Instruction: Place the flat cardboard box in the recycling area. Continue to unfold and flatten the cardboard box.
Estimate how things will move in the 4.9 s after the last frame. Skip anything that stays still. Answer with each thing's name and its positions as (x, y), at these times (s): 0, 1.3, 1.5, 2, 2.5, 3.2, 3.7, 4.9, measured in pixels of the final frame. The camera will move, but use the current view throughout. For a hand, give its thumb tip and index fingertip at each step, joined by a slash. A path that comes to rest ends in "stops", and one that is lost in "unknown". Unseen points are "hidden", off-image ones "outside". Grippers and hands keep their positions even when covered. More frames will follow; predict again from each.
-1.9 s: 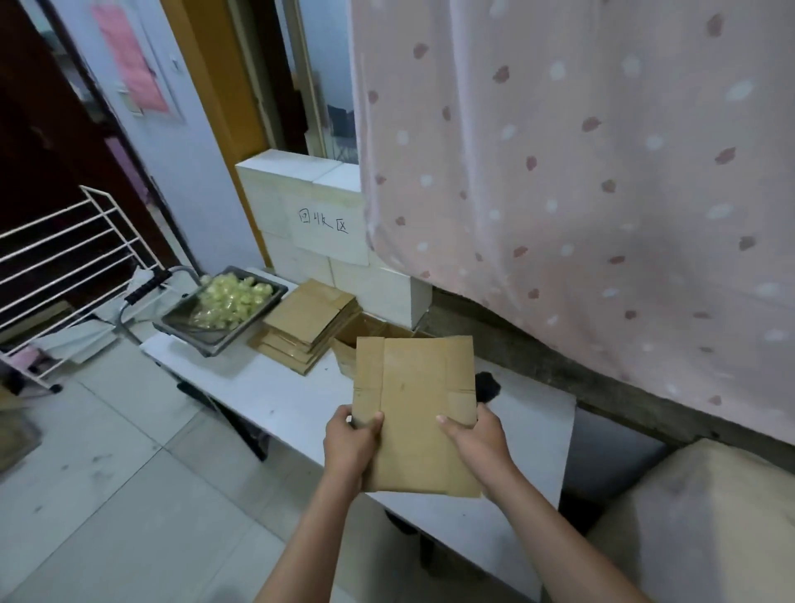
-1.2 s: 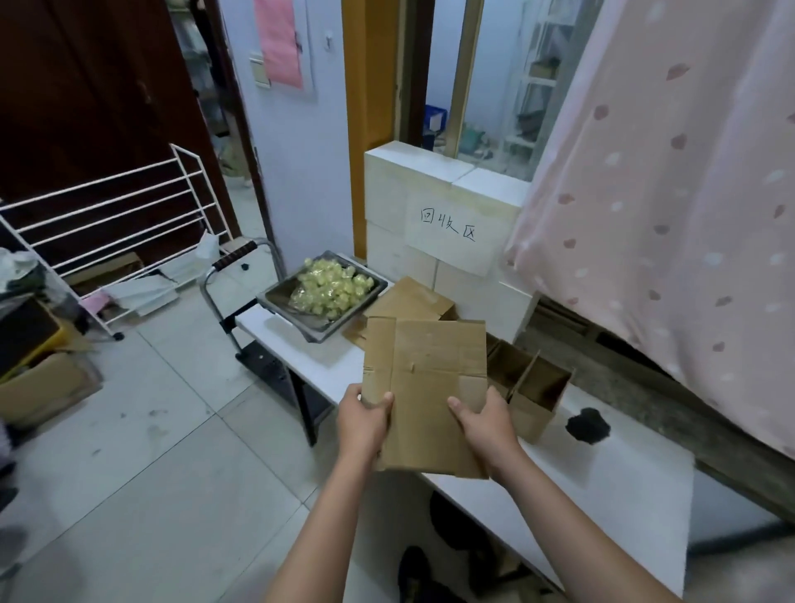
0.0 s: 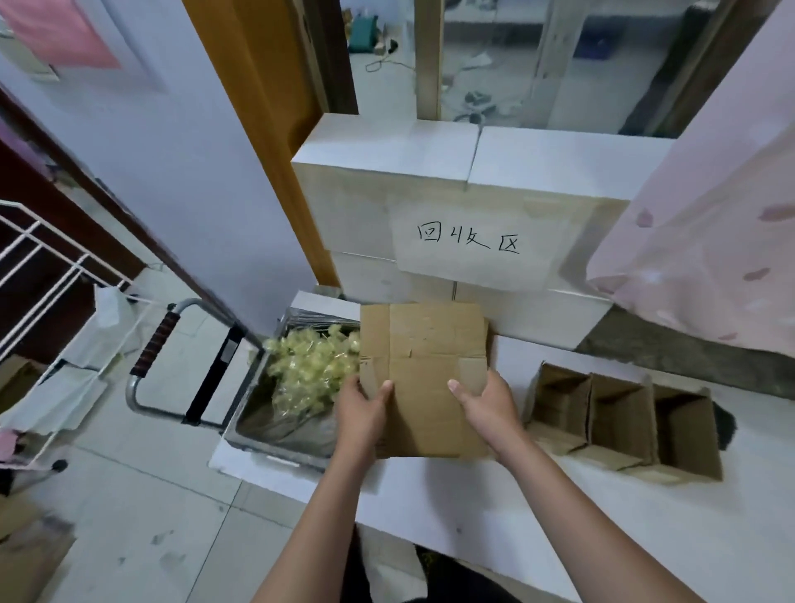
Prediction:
flattened cardboard box: (424, 378) (439, 352) stops
left hand: (388, 381)/(376, 375) (417, 365)/(416, 333) (418, 373)/(424, 343) (425, 368)/(426, 336) (433, 357)/(427, 332) (437, 349)/(430, 325) (446, 350)/(438, 329) (576, 573)/(563, 513)
right hand: (449, 378)/(463, 369) (462, 357)/(489, 360) (462, 357)/(478, 360) (452, 364)/(485, 359) (446, 360)/(462, 337) (452, 347)/(465, 331) (463, 358)/(487, 355) (618, 594)/(655, 578)

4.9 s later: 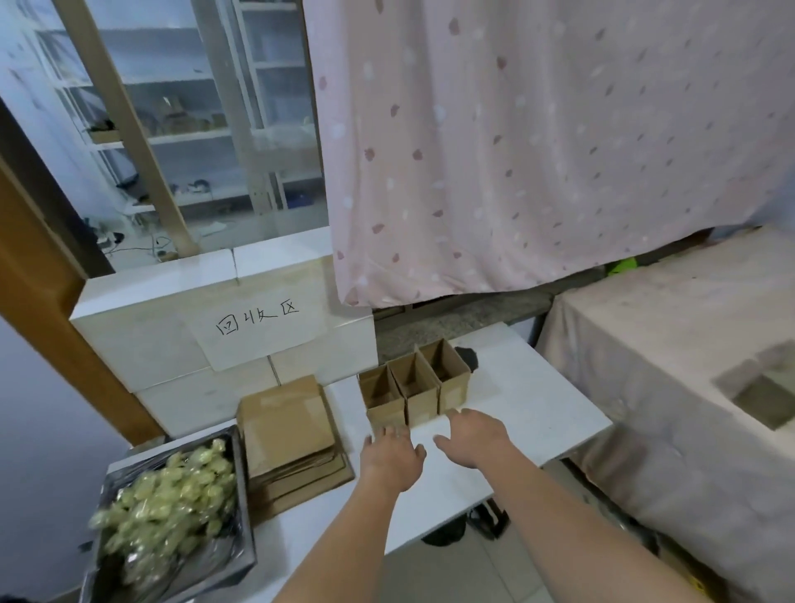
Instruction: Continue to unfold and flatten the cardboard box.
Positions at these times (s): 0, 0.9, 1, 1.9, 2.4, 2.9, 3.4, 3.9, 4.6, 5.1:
small open cardboard box: (415, 387) (415, 387) (415, 387) (410, 378) (422, 383) (455, 410) (465, 400) (474, 411) stops
small cardboard box with flaps: (446, 374) (446, 374) (446, 374) (441, 366) (454, 369) (505, 384) (515, 380) (513, 352) (527, 363) (537, 388)
left hand: (418, 443)/(401, 426) (453, 398)/(435, 396) (447, 386)/(431, 385) (426, 402)/(426, 395) (436, 409)/(442, 407) (479, 432)/(481, 431) (499, 405)/(489, 413) (502, 345)/(502, 371) (537, 364)/(501, 358) (541, 399)/(522, 365)
right hand: (437, 431)/(452, 416) (472, 390)/(479, 383) (466, 380)/(470, 372) (463, 370)/(462, 366) (476, 372)/(475, 369) (530, 387)/(529, 383) (541, 387)/(539, 386) (531, 378)/(523, 373) (559, 362)/(555, 347) (552, 397)/(531, 366)

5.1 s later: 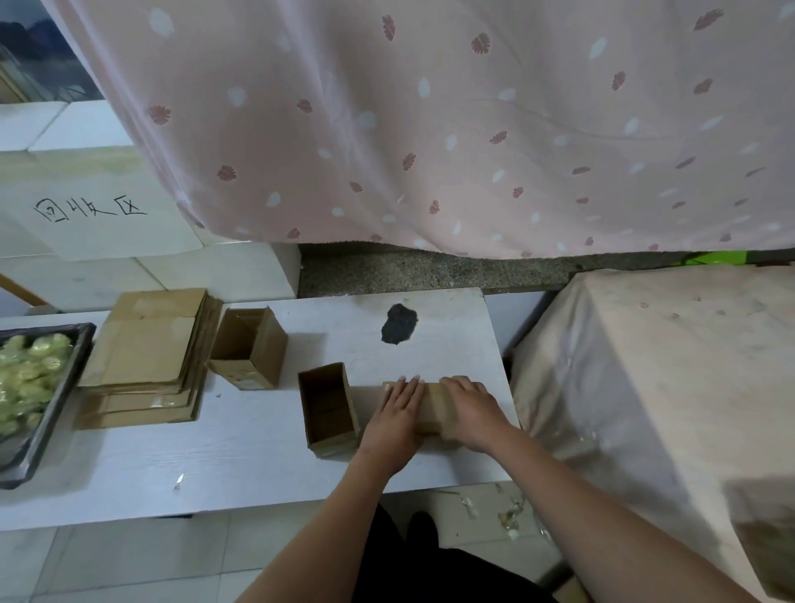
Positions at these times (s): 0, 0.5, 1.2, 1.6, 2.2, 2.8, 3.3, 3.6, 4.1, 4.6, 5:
small cardboard box with flaps: (430, 409) (413, 410) (416, 408) (416, 408) (421, 410) (422, 411) (424, 412) (424, 412) (422, 411) (425, 408) (440, 394)
clear yellowish packing tape: hidden hidden hidden hidden hidden hidden (464, 400) (467, 409) (479, 396) (468, 388) (462, 367)
left hand: (422, 428)/(420, 374) (424, 429)/(400, 382) (433, 428)/(410, 380) (435, 428)/(414, 383) (434, 418)/(430, 380) (435, 418)/(429, 381) (436, 419)/(428, 381) (436, 421)/(428, 382) (434, 418)/(425, 379) (443, 425)/(449, 363) (456, 414)/(448, 349)
right hand: (439, 430)/(442, 376) (419, 410)/(417, 393) (421, 400)/(424, 399) (414, 397)/(415, 399) (447, 391)/(435, 390) (443, 406)/(441, 415) (482, 392)/(465, 394) (479, 402)/(466, 405) (491, 394)/(482, 391) (471, 392)/(463, 392) (469, 364)/(456, 360)

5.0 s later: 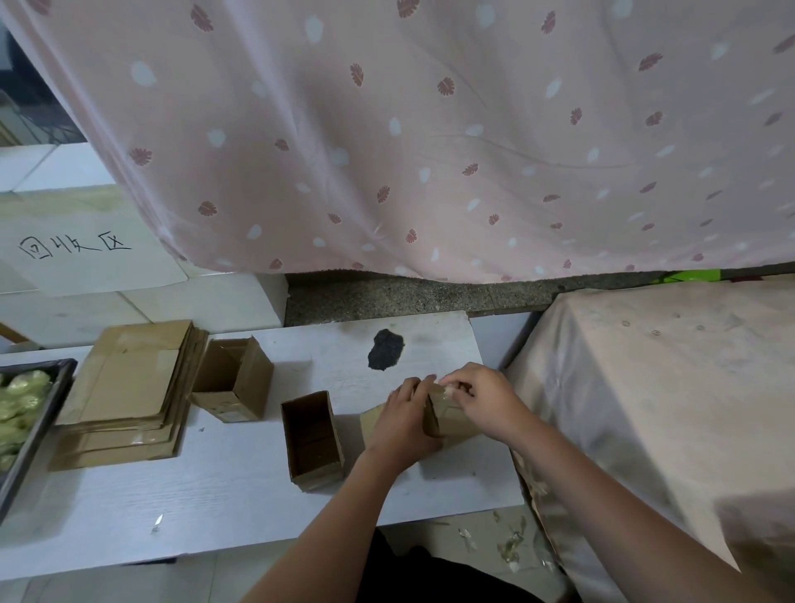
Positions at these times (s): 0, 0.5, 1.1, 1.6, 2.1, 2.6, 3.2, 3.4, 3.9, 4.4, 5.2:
clear yellowish packing tape: (445, 392) (462, 391) (423, 425) (433, 418) (446, 413) (465, 403) (458, 404) (458, 408) (476, 406) stops
left hand: (441, 440)/(431, 374) (414, 442)/(398, 385) (428, 428)/(403, 388) (428, 423)/(403, 387) (431, 426)/(403, 387) (430, 425)/(407, 385) (439, 432)/(420, 384) (440, 434)/(422, 385) (441, 424)/(423, 384) stops
right hand: (451, 388)/(438, 385) (462, 395)/(446, 384) (420, 425)/(417, 417) (436, 409)/(419, 403) (442, 413)/(430, 399) (459, 409)/(468, 400) (453, 408)/(456, 407) (454, 410)/(467, 406) (471, 414)/(471, 403) stops

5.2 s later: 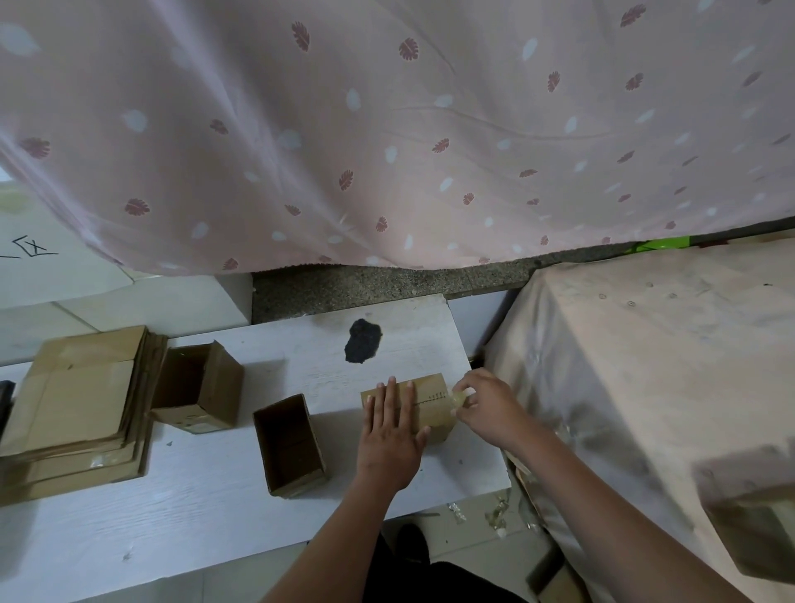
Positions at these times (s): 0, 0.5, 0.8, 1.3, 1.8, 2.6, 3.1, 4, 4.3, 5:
small cardboard box with flaps: (409, 409) (405, 413) (393, 410) (421, 402) (416, 413) (416, 408) (414, 409) (426, 404) stops
clear yellowish packing tape: (460, 399) (479, 399) (447, 396) (440, 393) (427, 407) (434, 408) (439, 401) (362, 392) (235, 435) outside
left hand: (426, 421)/(404, 379) (422, 429)/(401, 384) (398, 438)/(380, 381) (415, 440)/(393, 387) (407, 436)/(389, 378) (426, 418)/(400, 380) (430, 421)/(401, 380) (319, 408)/(296, 382) (182, 459)/(152, 437) outside
right hand: (457, 410)/(453, 400) (477, 406)/(468, 390) (440, 408)/(445, 395) (434, 406)/(440, 392) (410, 424)/(419, 401) (422, 429)/(431, 405) (438, 412)/(435, 396) (354, 401)/(359, 379) (230, 442)/(228, 444) outside

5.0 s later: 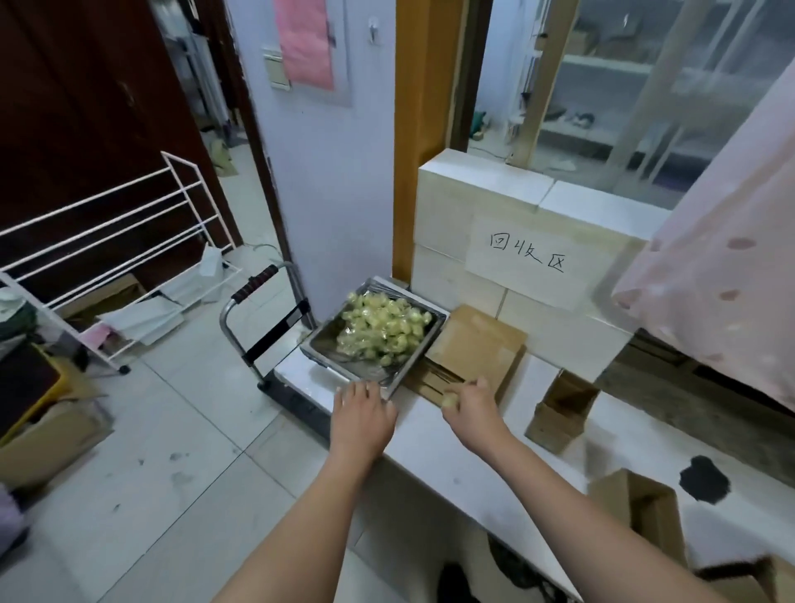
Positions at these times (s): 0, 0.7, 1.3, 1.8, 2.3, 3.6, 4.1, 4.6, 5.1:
small cardboard box with flaps: (752, 582) (752, 582) (752, 582) (752, 582) (752, 582) (752, 582) (752, 582) (752, 582) (743, 598)
clear yellowish packing tape: (450, 402) (402, 323) (412, 313) hidden hidden hidden hidden hidden hidden
left hand: (385, 399)/(371, 390) (349, 324)/(341, 321) (364, 285)/(360, 277) (361, 288)/(358, 284) (377, 299)/(378, 292) (555, 494)/(553, 469) outside outside/(783, 593) (779, 577)/(761, 539)
right hand: (453, 402)/(452, 392) (397, 329)/(403, 320) (408, 317)/(414, 315) (407, 300)/(421, 300) (392, 306)/(412, 301) (581, 530)/(610, 540) outside outside outside

